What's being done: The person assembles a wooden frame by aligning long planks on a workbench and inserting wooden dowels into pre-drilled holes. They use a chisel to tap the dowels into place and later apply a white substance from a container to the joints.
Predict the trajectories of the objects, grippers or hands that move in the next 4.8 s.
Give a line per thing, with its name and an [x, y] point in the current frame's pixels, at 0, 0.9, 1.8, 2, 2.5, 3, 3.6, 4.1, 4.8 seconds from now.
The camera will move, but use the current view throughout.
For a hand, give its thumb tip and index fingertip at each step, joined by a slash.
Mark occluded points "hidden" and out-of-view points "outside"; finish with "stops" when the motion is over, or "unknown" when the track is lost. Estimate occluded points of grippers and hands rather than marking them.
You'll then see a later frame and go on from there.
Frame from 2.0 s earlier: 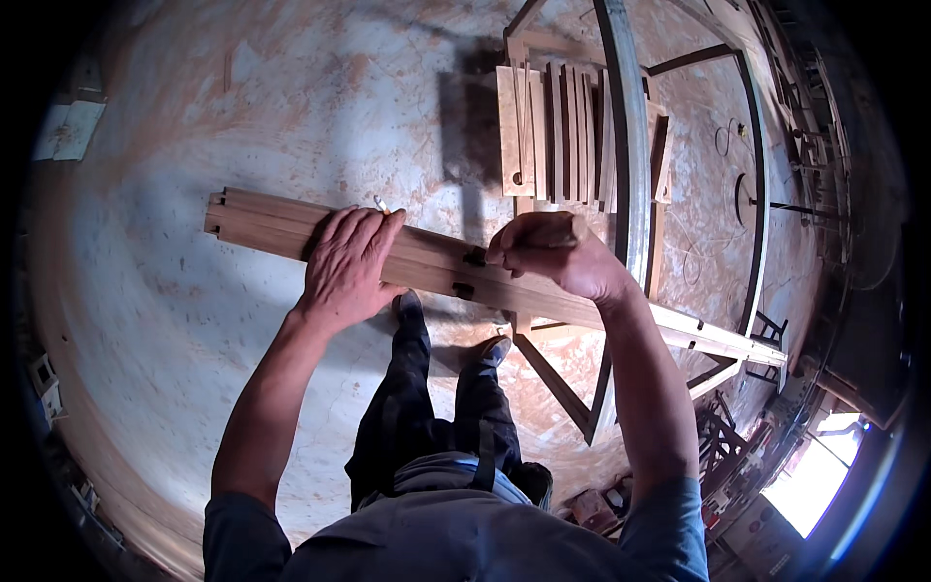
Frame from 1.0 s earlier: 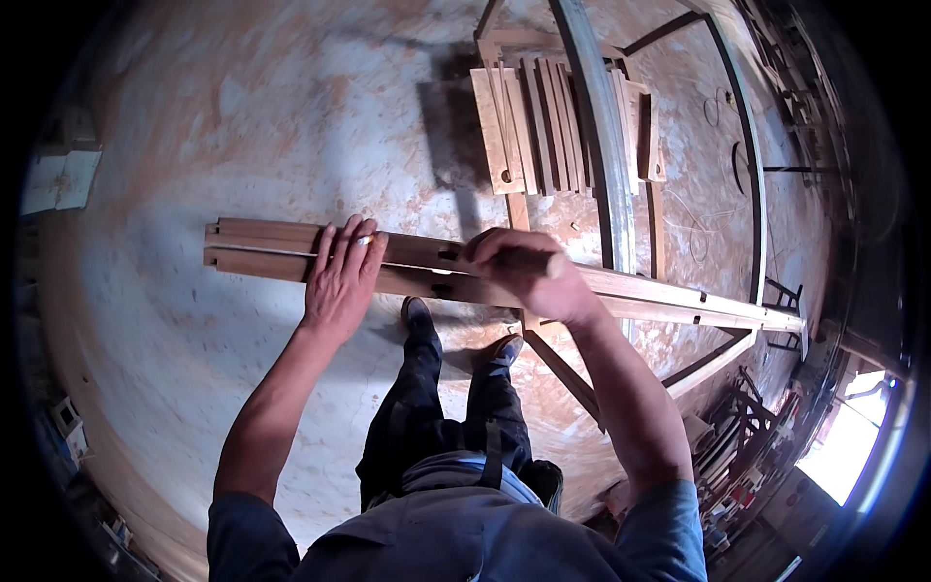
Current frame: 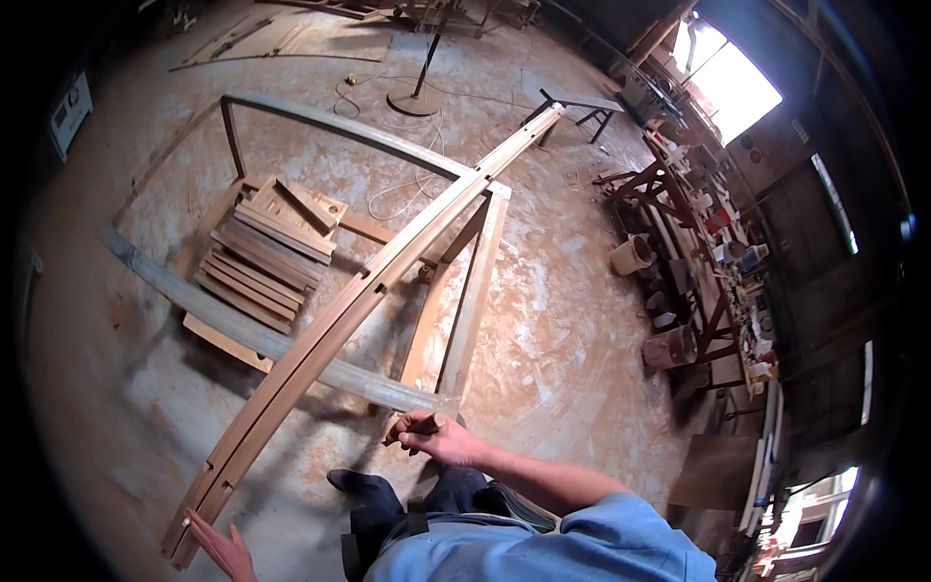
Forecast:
wooden-handled chisel: [413, 428] [606, 421] [618, 292] [624, 292] [592, 186] [524, 141] [505, 145] [553, 140] [633, 193]
white cigarette: [186, 521] [430, 228] [409, 197] [387, 214] [428, 170] [429, 183] [430, 183] [421, 188] [528, 139]
left hand: [225, 528]/[188, 511] [458, 270]/[437, 225] [433, 236]/[417, 195] [413, 254]/[394, 212] [449, 190]/[430, 169] [452, 196]/[432, 180] [452, 195]/[433, 182] [441, 202]/[423, 187] [538, 159]/[532, 141]
right hand: [399, 437]/[400, 439] [602, 419]/[602, 423] [612, 293]/[614, 296] [617, 291]/[619, 293] [590, 180]/[585, 184] [521, 141]/[518, 141] [511, 144]/[504, 143] [549, 139]/[546, 141] [630, 191]/[628, 189]

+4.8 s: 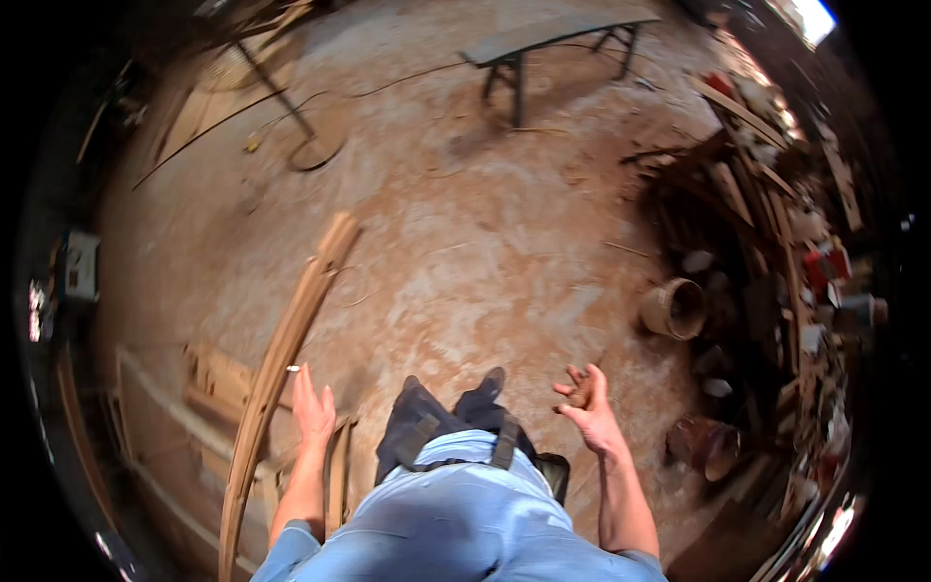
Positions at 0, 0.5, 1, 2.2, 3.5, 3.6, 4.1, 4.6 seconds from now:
wooden-handled chisel: [580, 393] [650, 366] [633, 326] [545, 266] [554, 282] [551, 282] [524, 275] [514, 278]
white cigarette: [294, 368] [377, 299] [377, 414] [378, 407] [391, 416] [389, 416] [381, 416] [373, 417]
left hand: [326, 389]/[305, 363] [406, 324]/[388, 298] [407, 422]/[383, 410] [406, 406]/[385, 401] [419, 412]/[398, 409] unknown
right hand: [561, 405]/[585, 364] [643, 365]/[649, 348] [630, 337]/[628, 338] [547, 277]/[551, 279] [559, 293]/[564, 296] [555, 292]/[560, 295] [530, 285]/[536, 288] [517, 287]/[524, 292]

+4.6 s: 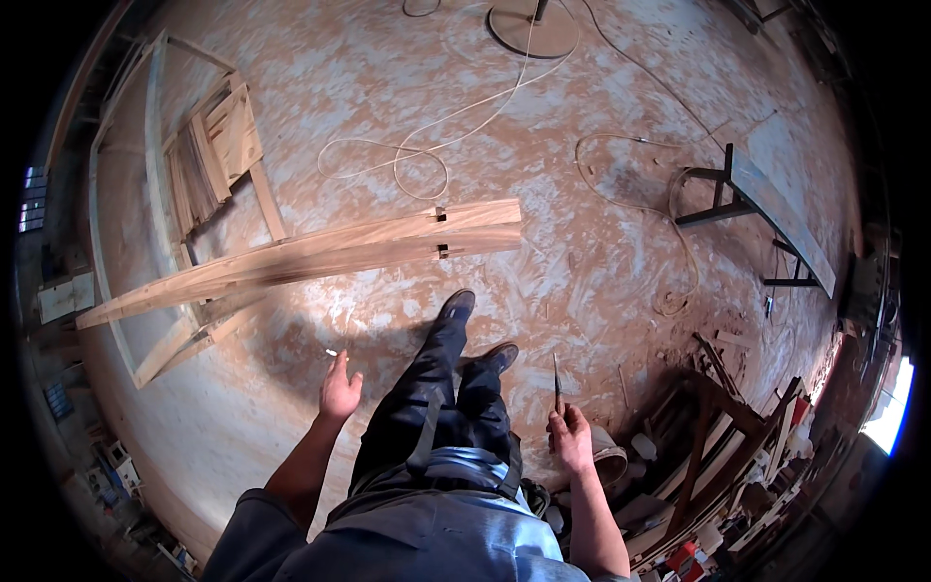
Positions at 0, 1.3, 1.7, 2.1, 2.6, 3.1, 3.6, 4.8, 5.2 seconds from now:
wooden-handled chisel: [559, 399] [563, 284] [570, 290] [549, 212] [541, 202] [532, 194] [524, 192] stops
long mortised wooden plank: [300, 268] [300, 268] [300, 268] [301, 269] [293, 273] [292, 272] [287, 274] [277, 278] [280, 271]
long mortised wooden plank: [295, 247] [295, 247] [295, 247] [302, 248] [292, 255] [291, 257] [285, 259] [275, 257] [280, 253]
white cigarette: [332, 352] [331, 341] [331, 339] [326, 350] [323, 370] [362, 411] [374, 430] [403, 446] [410, 455]
left hand: [357, 375]/[342, 351] [356, 364]/[343, 341] [356, 363]/[344, 341] [352, 370]/[338, 347] [351, 380]/[331, 363] [396, 414]/[370, 403] [407, 427]/[381, 419] [434, 440]/[407, 438] [440, 446]/[414, 443]
right hand: [553, 412]/[552, 413] [548, 296]/[556, 306] [545, 298]/[552, 317] [523, 219]/[525, 215] [519, 217]/[514, 209] [517, 218]/[507, 210] [513, 211]/[504, 211] [512, 214]/[507, 211] [511, 214]/[506, 203]

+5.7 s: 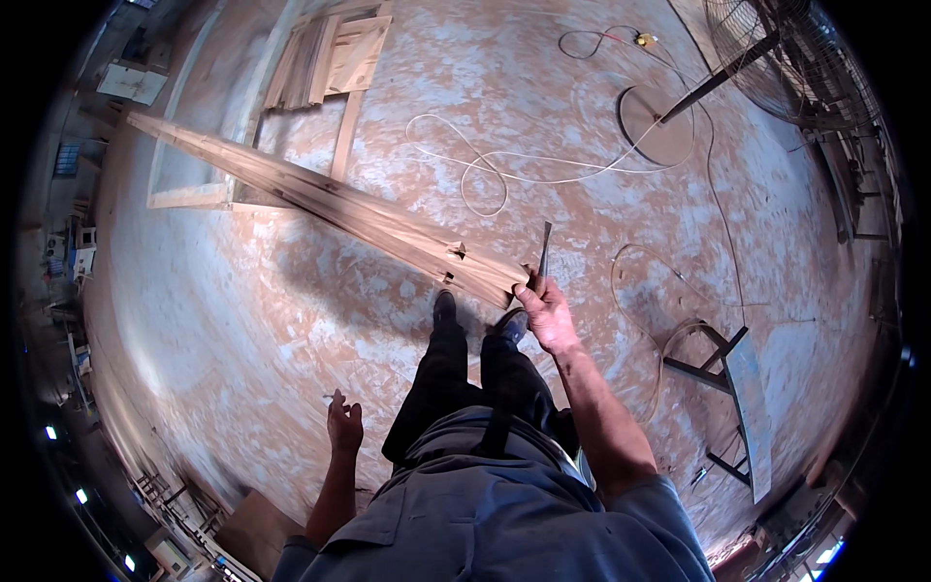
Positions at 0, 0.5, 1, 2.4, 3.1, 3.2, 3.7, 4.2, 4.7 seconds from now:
wooden-handled chisel: [541, 271] [539, 270] [539, 263] [492, 510] [480, 564] [481, 578] hidden hidden hidden
white cigarette: [329, 396] [325, 394] [323, 394] hidden hidden hidden [452, 462] [401, 472] [325, 419]
left hand: [355, 405]/[337, 389] [352, 403]/[333, 387] [349, 404]/[332, 388] [321, 313]/[325, 294] [459, 424]/[474, 400] [465, 453]/[481, 430] [437, 473]/[453, 455] [404, 489]/[407, 467] [343, 438]/[335, 419]
right hand: [516, 287]/[521, 273] [514, 287]/[521, 270] [516, 278]/[517, 272] [506, 516]/[494, 511] [480, 559]/[477, 556] [482, 574]/[479, 570] outside outside/[504, 580] [447, 551]/[449, 539]

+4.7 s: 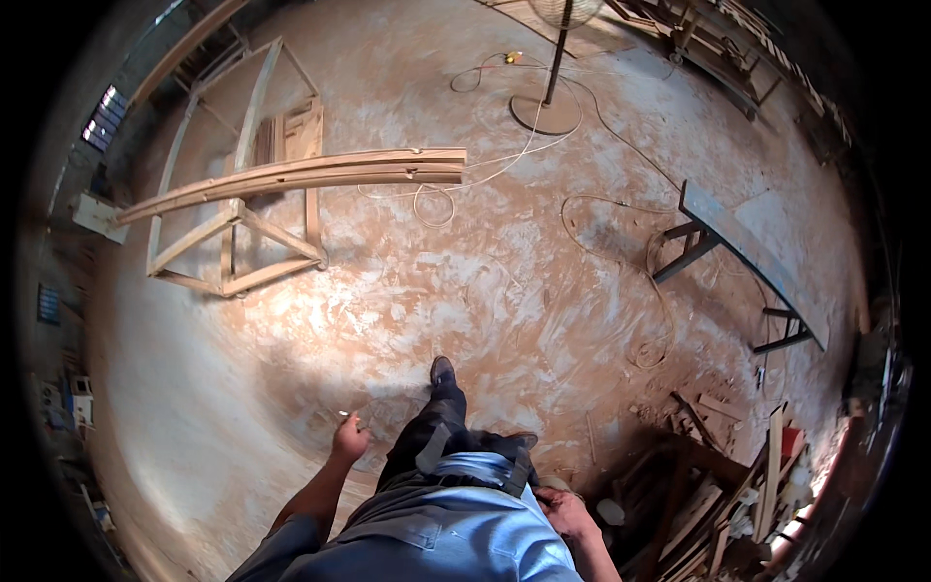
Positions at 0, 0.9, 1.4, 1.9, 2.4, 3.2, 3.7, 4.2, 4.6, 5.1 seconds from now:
long mortised wooden plank: [284, 182] [284, 182] [284, 182] [284, 182] [284, 182] [284, 182] [284, 182] [284, 182] [288, 176] [315, 176]
long mortised wooden plank: [282, 166] [282, 166] [282, 166] [282, 166] [282, 166] [282, 166] [282, 166] [282, 166] [289, 163] [318, 167]
white cigarette: [345, 413] [310, 418] [320, 364] [331, 395] [352, 436] [342, 465] [344, 460] [360, 453] [367, 461] [356, 455]
left hand: [367, 430]/[355, 413] [330, 421]/[316, 414] [344, 370]/[328, 365] [356, 396]/[338, 393] [375, 432]/[361, 433] [361, 461]/[349, 460] [365, 455]/[352, 454] [382, 444]/[367, 447] [388, 450]/[374, 454] [376, 450]/[362, 451]
right hand: [532, 504]/[528, 492] [491, 365]/[485, 362] [510, 335]/[504, 339] [513, 333]/[504, 338] [507, 351]/[501, 353] [492, 267]/[493, 257] [488, 204]/[497, 200] [484, 173]/[481, 183] [486, 163]/[474, 175] [470, 165]/[467, 176]

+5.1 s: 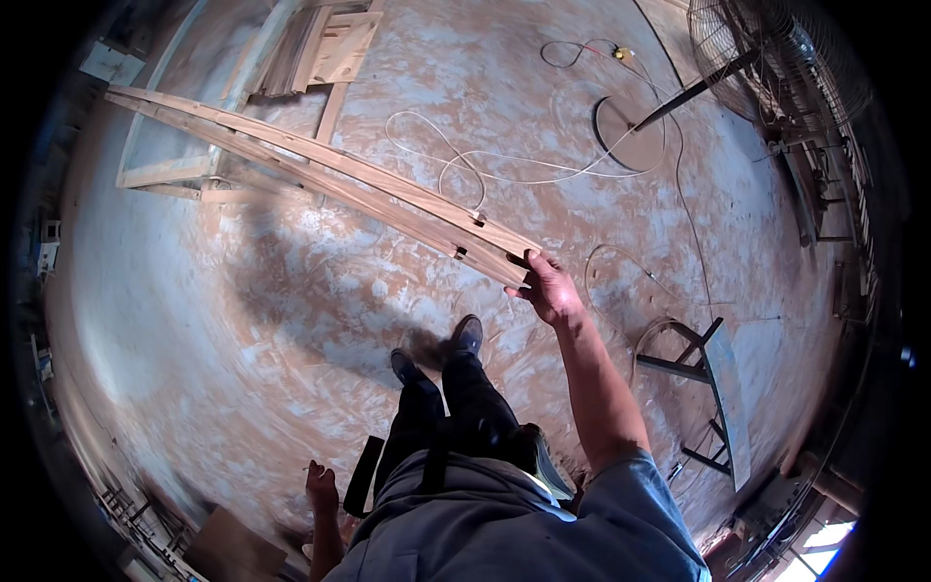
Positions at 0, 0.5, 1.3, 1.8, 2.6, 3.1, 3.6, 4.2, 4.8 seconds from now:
long mortised wooden plank: [320, 180] [320, 180] [319, 180] [314, 198] [313, 212] [313, 212] [314, 211] [316, 206] [318, 198]
white cigarette: [307, 469] [307, 464] [310, 467] [306, 463] [298, 454] stops
right hand: [532, 251]/[520, 250] [542, 245]/[525, 245] [518, 272]/[510, 270] [501, 296]/[508, 277] [495, 314]/[507, 283] [495, 314]/[506, 283] [496, 312]/[508, 281] [497, 304]/[509, 278] [500, 292]/[511, 274]

